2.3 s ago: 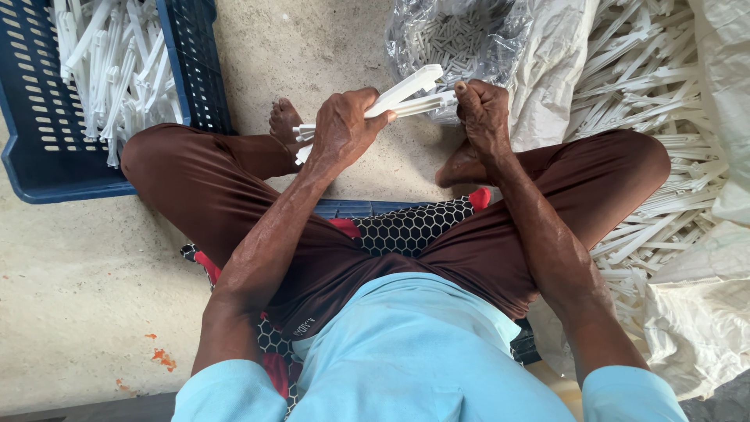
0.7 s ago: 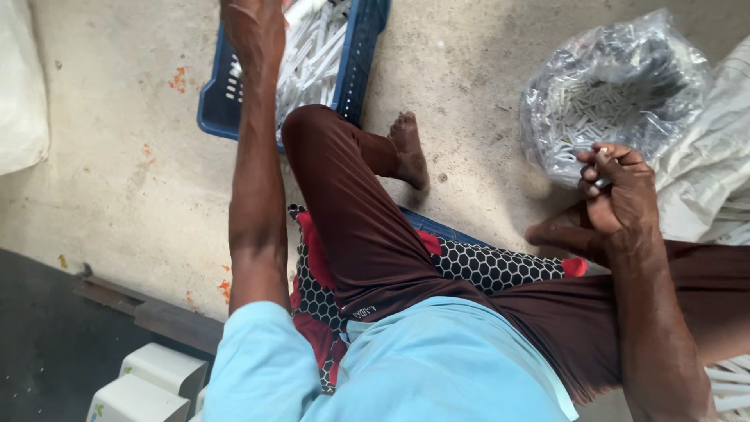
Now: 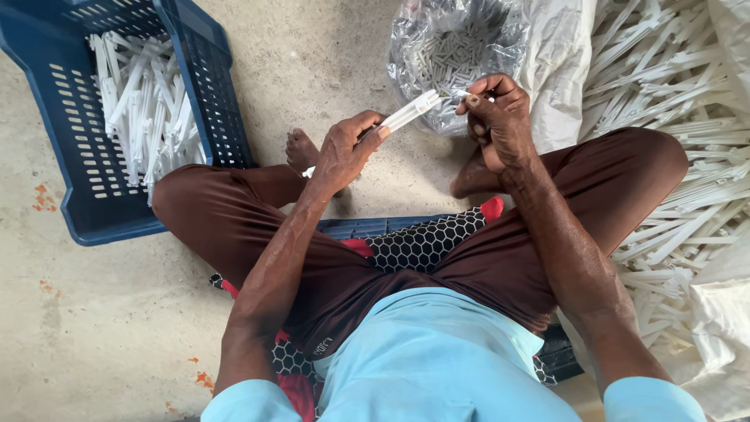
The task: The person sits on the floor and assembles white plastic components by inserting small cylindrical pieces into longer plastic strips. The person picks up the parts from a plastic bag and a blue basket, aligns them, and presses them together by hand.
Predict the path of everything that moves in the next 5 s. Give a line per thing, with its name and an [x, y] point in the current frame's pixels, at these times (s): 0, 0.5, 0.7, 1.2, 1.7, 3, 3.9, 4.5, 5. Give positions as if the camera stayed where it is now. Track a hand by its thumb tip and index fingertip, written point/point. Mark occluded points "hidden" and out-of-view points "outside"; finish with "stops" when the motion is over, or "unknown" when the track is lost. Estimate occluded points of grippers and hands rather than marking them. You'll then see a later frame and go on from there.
handful of small white pins: [464, 96] [456, 106] [455, 109] [462, 99] [458, 99] hidden hidden hidden hidden
right hand: [471, 96]/[478, 93] [452, 106]/[455, 100] [449, 110]/[455, 105] [464, 96]/[465, 87] [455, 100]/[459, 94] [452, 103]/[459, 114] [442, 109]/[447, 124] stops

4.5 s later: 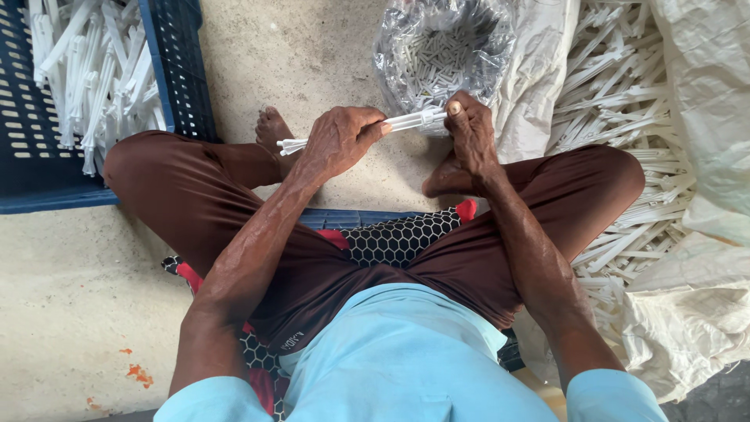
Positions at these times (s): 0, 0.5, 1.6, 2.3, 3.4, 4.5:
right hand: [451, 102]/[453, 121] [448, 106]/[448, 122] [446, 109]/[448, 118] [440, 108]/[447, 121] [435, 111]/[447, 119] [436, 105]/[442, 122]

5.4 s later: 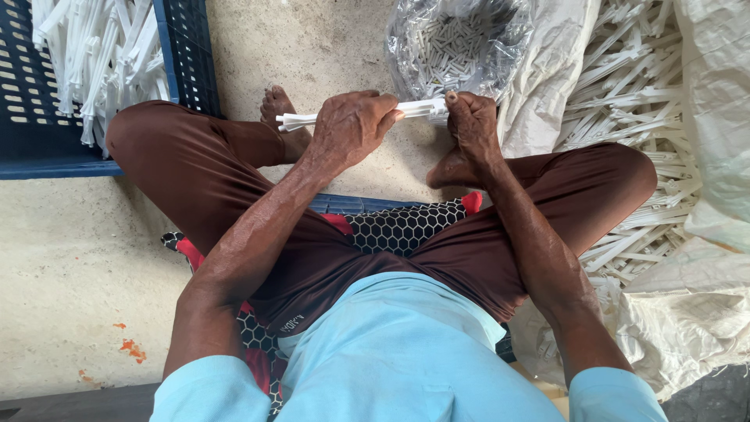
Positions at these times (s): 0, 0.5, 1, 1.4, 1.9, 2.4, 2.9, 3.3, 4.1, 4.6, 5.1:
bunch of white plastic strips: [377, 113] [234, 2] hidden hidden hidden hidden hidden hidden hidden hidden hidden
bunch of white plastic strips: hidden hidden hidden hidden hidden [614, 211] [714, 207] [491, 85] [403, 109] [335, 58] [360, 82]
handful of small white pins: hidden [496, 123] [552, 113] hidden hidden hidden hidden hidden hidden hidden hidden
left hand: [401, 117]/[386, 118] [250, 4]/outside [252, 1]/outside [305, 8]/outside [303, 24]/[296, 17] [310, 20]/[300, 11] [382, 38]/[380, 31] [468, 120]/[501, 99] [414, 134]/[419, 114] [367, 70]/[358, 62] [391, 89]/[381, 78]
right hand: [451, 93]/[446, 116] [503, 94]/[495, 106] [581, 86]/[560, 95] [653, 206]/[643, 205] [554, 203]/[557, 195] [577, 206]/[575, 208] [690, 229]/[701, 229] [468, 194]/[465, 186] [491, 95]/[482, 79] [570, 95]/[574, 85] [384, 190]/[382, 170]

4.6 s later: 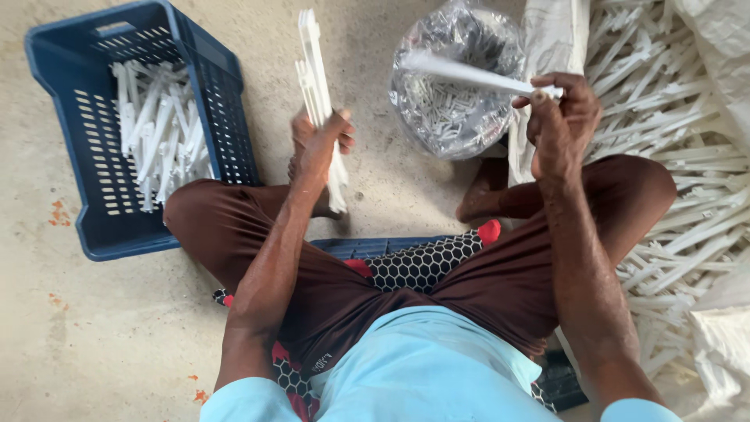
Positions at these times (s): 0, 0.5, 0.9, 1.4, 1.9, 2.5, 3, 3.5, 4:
bunch of white plastic strips: [321, 111] [343, 126] [348, 124] [357, 117] [361, 121] [373, 129] [377, 132] [382, 134] [385, 135]
handful of small white pins: hidden hidden [469, 118] [468, 119] [457, 125] [457, 117] [437, 122] [442, 124] [439, 129]
left hand: [348, 115]/[342, 111] [369, 126]/[361, 119] [374, 131]/[366, 122] [373, 136]/[369, 122] [376, 138]/[373, 125] [384, 147]/[382, 133] [386, 149]/[384, 138] [389, 153]/[388, 141] [390, 156]/[389, 145]
right hand: [525, 97]/[527, 87] [376, 214]/[375, 197] [489, 104]/[473, 96] [473, 101]/[468, 101] [459, 113]/[453, 107] [465, 103]/[468, 109] [440, 124]/[444, 116] [444, 124]/[448, 116] [440, 128]/[444, 121]

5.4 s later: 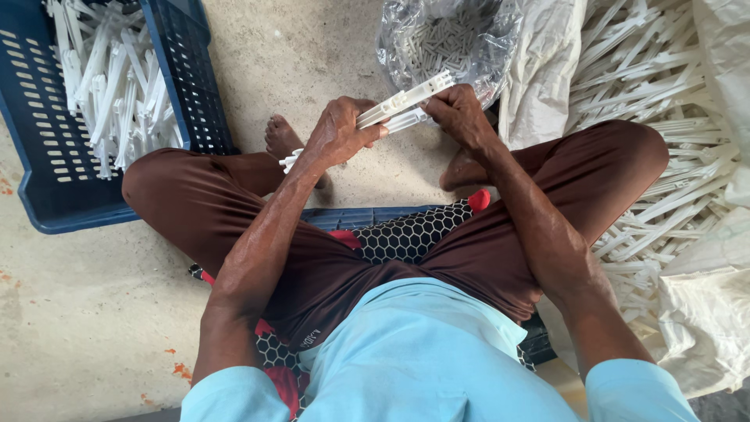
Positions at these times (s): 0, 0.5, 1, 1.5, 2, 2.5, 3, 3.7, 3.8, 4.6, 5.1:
bunch of white plastic strips: [381, 115] [350, 95] [267, 72] [219, 77] [323, 86] [376, 115] [377, 122] stops
handful of small white pins: hidden hidden hidden hidden hidden [447, 120] [443, 122] [432, 118] hidden hidden hidden
left hand: [384, 130]/[384, 118] [361, 106]/[358, 95] [286, 64]/[287, 69] [268, 71]/[259, 64] [329, 106]/[329, 94] [384, 136]/[385, 125] stops
right hand: [425, 102]/[426, 115] [444, 95]/[440, 104] [404, 194]/[407, 186] [395, 187]/[395, 183] [390, 112]/[390, 109] [447, 123]/[448, 113] [446, 122]/[445, 115] [433, 118]/[437, 118] [432, 115]/[438, 122] [441, 110]/[441, 127] [439, 105]/[438, 120]

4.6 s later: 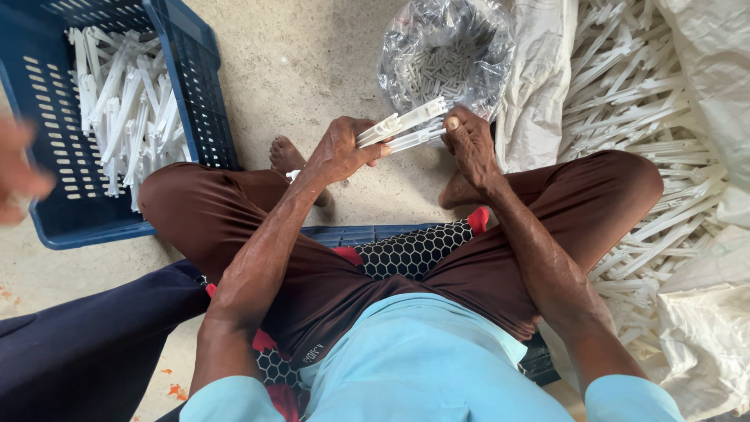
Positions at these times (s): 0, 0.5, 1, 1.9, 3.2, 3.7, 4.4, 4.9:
right hand: [447, 121]/[447, 138] [445, 116]/[443, 131] [444, 122]/[447, 133] [438, 122]/[441, 134] [435, 118]/[443, 123] [431, 114]/[430, 120] [432, 117]/[433, 115] [429, 118]/[437, 120]

